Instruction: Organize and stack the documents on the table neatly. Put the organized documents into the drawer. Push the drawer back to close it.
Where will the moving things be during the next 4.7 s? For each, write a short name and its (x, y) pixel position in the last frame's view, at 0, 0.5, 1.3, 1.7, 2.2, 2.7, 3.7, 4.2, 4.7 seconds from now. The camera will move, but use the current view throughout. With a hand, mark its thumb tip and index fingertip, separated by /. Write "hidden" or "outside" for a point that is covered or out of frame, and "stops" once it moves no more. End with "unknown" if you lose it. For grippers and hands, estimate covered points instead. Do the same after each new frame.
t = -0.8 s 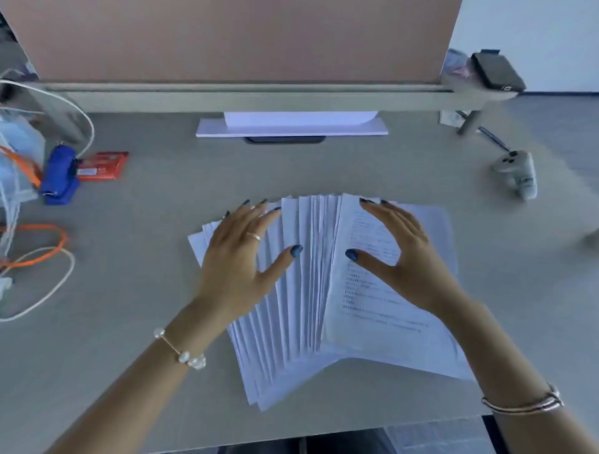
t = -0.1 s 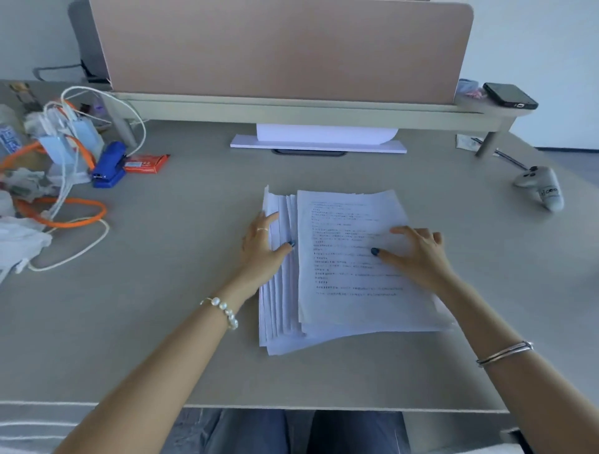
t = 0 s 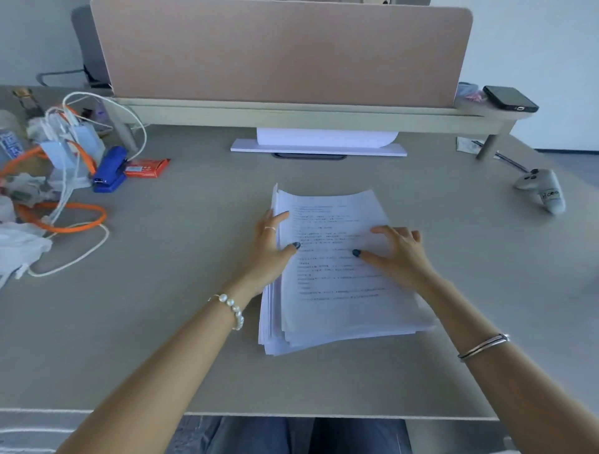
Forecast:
stack of white printed documents: (337, 264) (334, 226) (367, 172) (520, 190) outside outside outside outside outside
left hand: (295, 244)/(288, 213) (301, 213)/(291, 169) (326, 209)/(321, 193) (453, 231)/(448, 205) outside outside outside outside outside
right hand: (358, 252)/(371, 230) (356, 221)/(384, 207) (401, 223)/(421, 193) (580, 264)/(592, 233) outside outside outside outside outside

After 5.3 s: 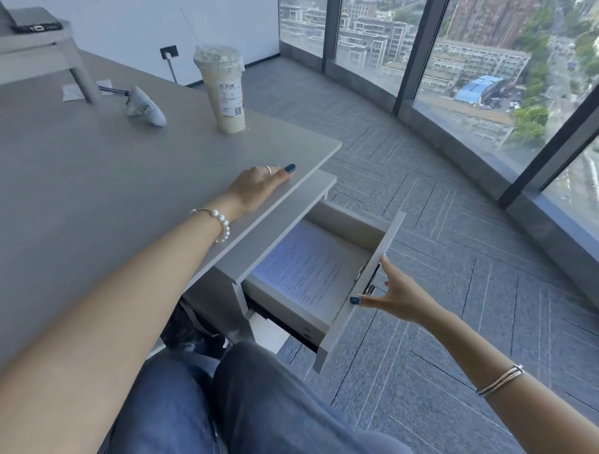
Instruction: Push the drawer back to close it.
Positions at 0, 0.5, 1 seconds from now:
gray cabinet drawer: (307, 273) (289, 257) (283, 248)
left hand: (292, 167)/(285, 184) (292, 164)/(282, 189) (292, 161)/(269, 188)
right hand: (350, 299)/(380, 249) (293, 273)/(315, 227) (270, 259)/(301, 224)

